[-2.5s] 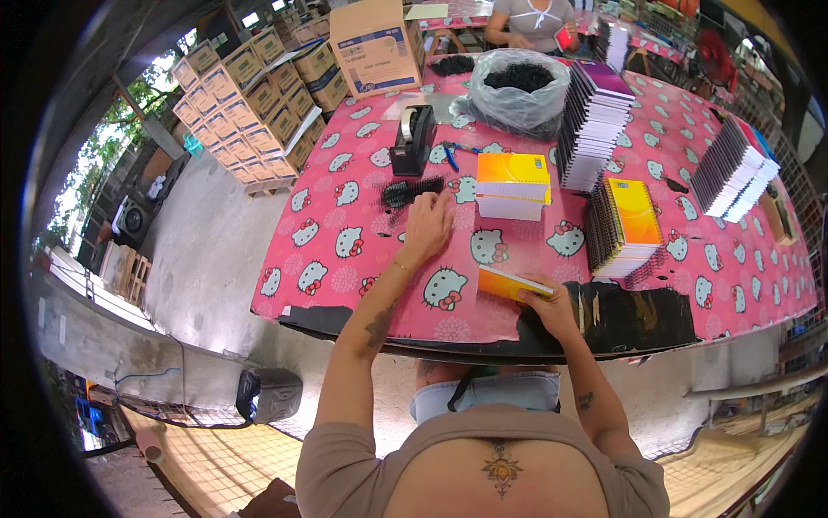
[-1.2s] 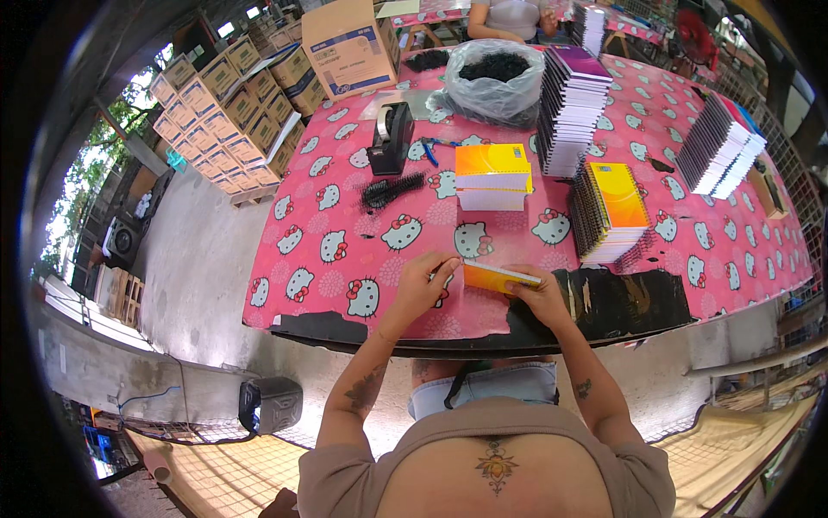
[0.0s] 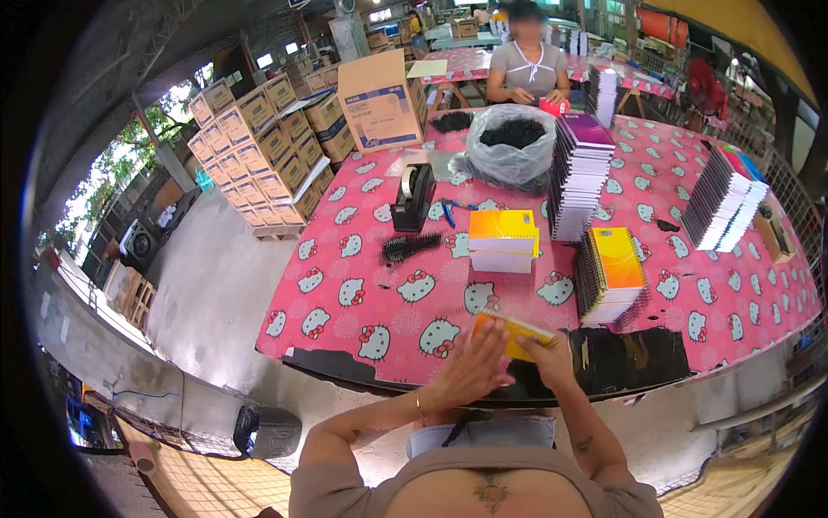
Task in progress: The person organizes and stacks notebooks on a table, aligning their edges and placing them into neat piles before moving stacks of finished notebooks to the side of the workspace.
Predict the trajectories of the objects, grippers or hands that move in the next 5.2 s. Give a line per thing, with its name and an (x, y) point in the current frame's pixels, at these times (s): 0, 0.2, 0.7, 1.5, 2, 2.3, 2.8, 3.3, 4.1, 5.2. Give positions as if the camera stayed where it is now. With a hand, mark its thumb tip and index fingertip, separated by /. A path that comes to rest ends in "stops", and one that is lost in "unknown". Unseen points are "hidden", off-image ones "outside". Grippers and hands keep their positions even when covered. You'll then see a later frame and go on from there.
yellow-orange notebook: (512, 337) (516, 332) (509, 329) (500, 329) (501, 332) (502, 336) (505, 336) (539, 310) (628, 254) (618, 257)
black spiral coil: (472, 315) (470, 300) (470, 308) (489, 315) (490, 320) (494, 322) (496, 322) (535, 301) hidden (595, 257)
left hand: (510, 363)/(497, 314) (513, 370)/(500, 321) (521, 356)/(508, 309) (524, 378)/(517, 331) (517, 333)/(520, 325) (522, 336)/(523, 326) (521, 338)/(521, 329) (525, 308)/(533, 295) (609, 227)/(615, 212) (632, 321)/(628, 314)
right hand: (514, 339)/(512, 323) (514, 335)/(513, 321) (510, 337)/(504, 327) (510, 337)/(504, 329) (509, 343)/(509, 330) (527, 343)/(528, 333) (535, 336)/(532, 330) (571, 318)/(583, 299) (625, 274)/(642, 257) (588, 217)/(599, 227)

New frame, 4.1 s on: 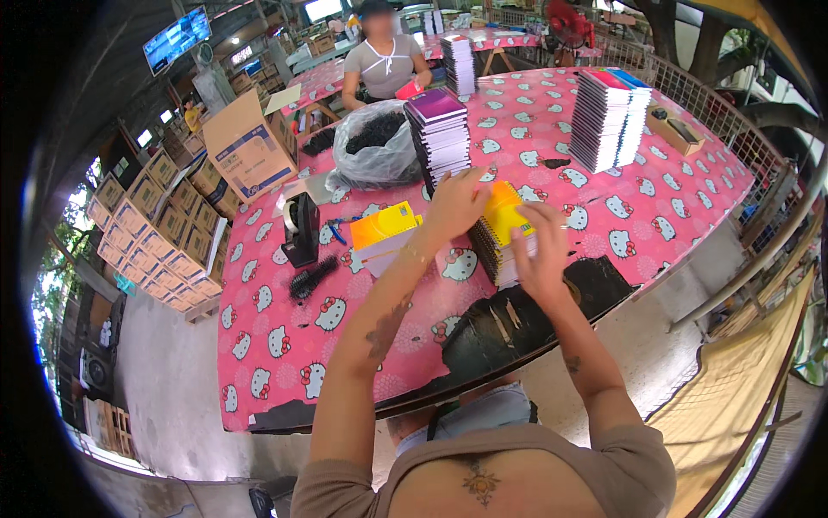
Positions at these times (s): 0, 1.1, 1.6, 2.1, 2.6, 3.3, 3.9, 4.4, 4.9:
yellow-orange notebook: (383, 225) (383, 225) (383, 225) (383, 225) (380, 227) (429, 321) stops
bundle of black spiral coils: (312, 277) (312, 277) (312, 277) (312, 277) (312, 277) (313, 279) (322, 285) (317, 296) (317, 296)
left hand: (486, 190)/(488, 173) (544, 269)/(539, 263) (512, 239)/(521, 247) (485, 199)/(477, 207) (380, 254)/(386, 234) (327, 280)/(325, 269) (335, 286)/(330, 276) (375, 330)/(375, 323) (377, 335)/(375, 328)
right hand: (514, 229)/(525, 207) (464, 188)/(482, 193) (520, 151)/(516, 156) (515, 185)/(499, 204) (485, 278)/(468, 258) (442, 320)/(438, 309) (439, 326)/(430, 316) stops

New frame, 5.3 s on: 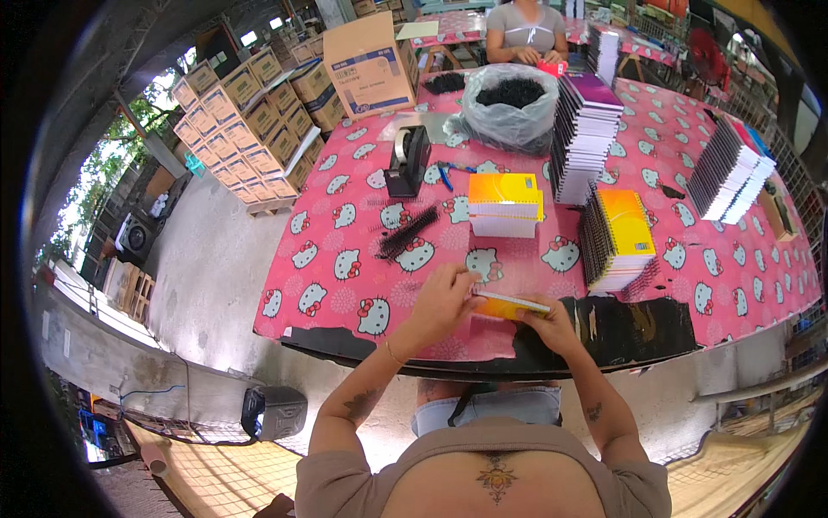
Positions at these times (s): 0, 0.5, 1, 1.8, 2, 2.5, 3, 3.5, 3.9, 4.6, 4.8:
yellow-orange notebook: (508, 306) (519, 305) (519, 308) (507, 300) (503, 303) (501, 304) (504, 309) (519, 283) (628, 209) (625, 220) (625, 220)
yellow-orange notebook: (503, 189) (503, 189) (503, 189) (503, 189) (503, 189) (503, 189) (503, 189) (503, 189) (503, 189) (502, 192) (523, 297)
black spiral coil: (453, 285) (470, 282) (475, 275) (486, 282) (488, 292) (490, 295) (494, 296) (521, 278) (651, 208) (649, 221) (649, 221)
left hand: (480, 298)/(478, 268) (502, 335)/(490, 289) (514, 340)/(500, 290) (535, 342)/(525, 287) (533, 336)/(524, 287) (526, 306)/(524, 292) (523, 313)/(525, 299) (523, 299)/(528, 283) (525, 247)/(530, 235) (508, 229)/(511, 213) (515, 293)/(520, 267)
right hand: (518, 314)/(512, 301) (520, 309)/(516, 295) (517, 312)/(512, 299) (520, 307)/(512, 300) (517, 313)/(508, 304) (508, 317)/(504, 307) (541, 309)/(538, 301) (536, 300)/(552, 279) (638, 212)/(649, 177) (578, 264)/(593, 224) (533, 305)/(540, 279)

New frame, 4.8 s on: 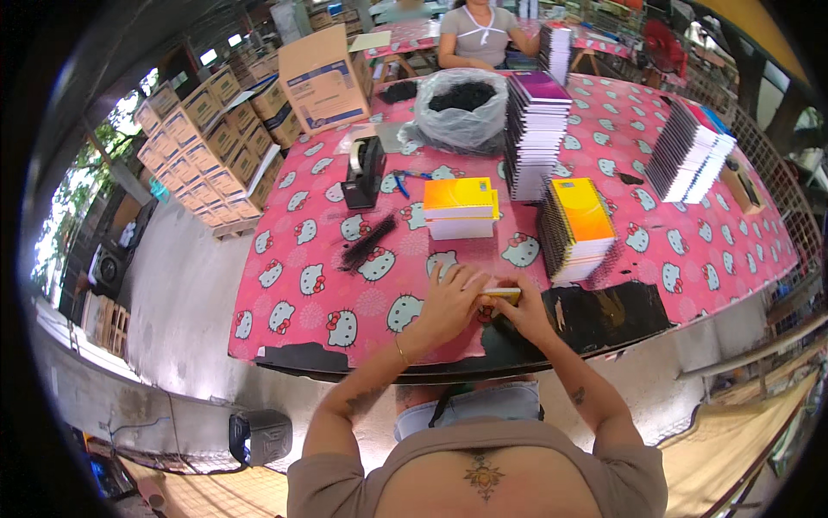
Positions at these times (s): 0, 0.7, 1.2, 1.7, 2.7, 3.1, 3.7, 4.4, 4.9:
yellow-orange notebook: (485, 295) (485, 294) (483, 295) (482, 296) (481, 309) (483, 310) (489, 311) (473, 306) (462, 310)
black spiral coil: hidden hidden (403, 264) (414, 304) (428, 288) (432, 284) (435, 281) (453, 294) (450, 296)
left hand: (477, 292)/(479, 266) (394, 237)/(389, 224) (406, 268)/(402, 251) (433, 300)/(435, 287) (453, 303)/(448, 279) (475, 309)/(454, 264) (490, 318)/(468, 268) (504, 337)/(486, 287) (499, 348)/(483, 302)
right hand: (496, 302)/(501, 276) (494, 301)/(491, 288) (491, 303)/(487, 290) (490, 304)/(487, 291) (491, 310)/(487, 300) (490, 310)/(488, 299) (487, 313)/(484, 299) (483, 310)/(477, 299) (475, 312)/(471, 304)

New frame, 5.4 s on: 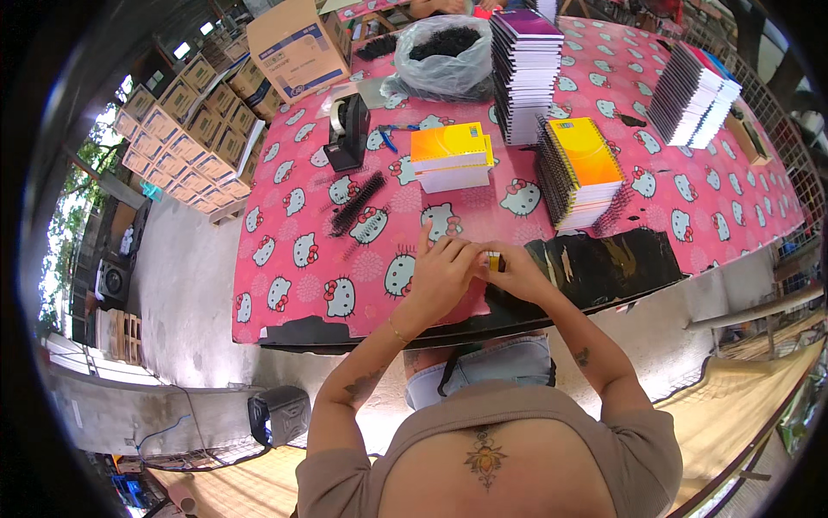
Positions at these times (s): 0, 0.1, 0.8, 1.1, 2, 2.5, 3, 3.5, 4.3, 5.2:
yellow-orange notebook: (468, 263) (467, 262) (469, 263) (476, 263) (586, 150) stops
yellow-orange notebook: (448, 142) (448, 142) (448, 142) (448, 142) (450, 142) (499, 256) (487, 259) (485, 261) (492, 264) (482, 274)
black spiral coil: (453, 256) (452, 256) (461, 255) (469, 254) (564, 151) stops
black spiral coil: hidden hidden hidden hidden hidden hidden (426, 254) (430, 258) (429, 243) (455, 260)
left hand: (479, 260)/(478, 248) (481, 260)/(479, 248) (491, 266)/(489, 254) (488, 266)/(488, 252) (476, 159)/(484, 137) (485, 256)/(494, 240) (434, 249)/(436, 239) (441, 257)/(440, 243) (478, 284)/(454, 238) (481, 257)/(452, 204)
right hand: (476, 270)/(474, 252) (485, 267)/(483, 250) (504, 259)/(500, 253) (501, 252)/(507, 245) (653, 204)/(664, 183) (503, 260)/(511, 224) (495, 265)/(493, 254) (492, 268)/(488, 255) (495, 266)/(489, 249) (484, 275)/(473, 263)

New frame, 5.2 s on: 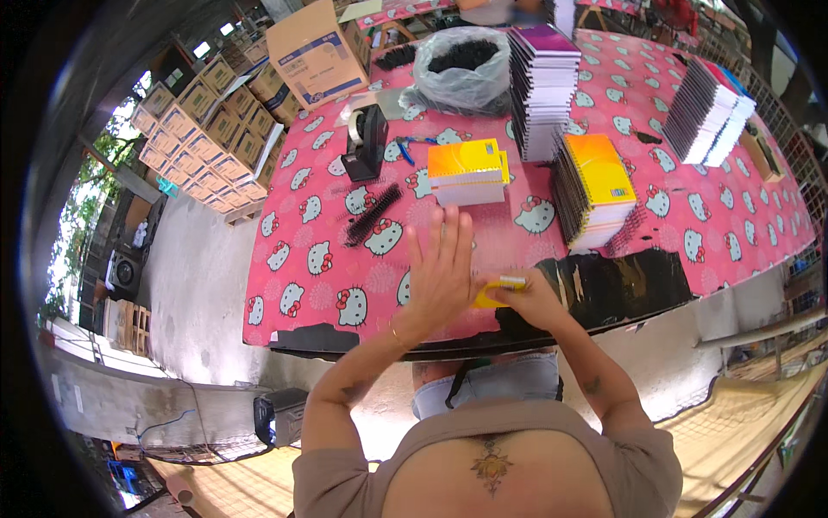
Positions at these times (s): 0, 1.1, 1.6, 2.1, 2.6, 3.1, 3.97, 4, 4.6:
yellow-orange notebook: (492, 291) (487, 279) (481, 281) (486, 287) (492, 285) (596, 174) (601, 167) stops
yellow and white notebook: (464, 159) (464, 159) (464, 159) (464, 159) (464, 159) (464, 159) (457, 182) (458, 193) (498, 277)
black spiral coil: (466, 277) (468, 272) (470, 270) (470, 273) (482, 274) (630, 174) (626, 165) stops
left hand: (491, 274)/(464, 221) (517, 314)/(501, 263) (519, 325)/(505, 275) (508, 285)/(508, 273) (509, 292)/(508, 278) (534, 221)/(537, 201) (455, 204)/(461, 181) (457, 208)/(463, 184) (432, 225)/(429, 211)
right hand: (494, 293)/(484, 279) (495, 290)/(490, 279) (496, 288)/(491, 280) (516, 290)/(513, 273) (520, 281)/(534, 274) (611, 172)/(625, 135) (551, 255)/(556, 208) (542, 265)/(548, 216) (505, 280)/(508, 271)

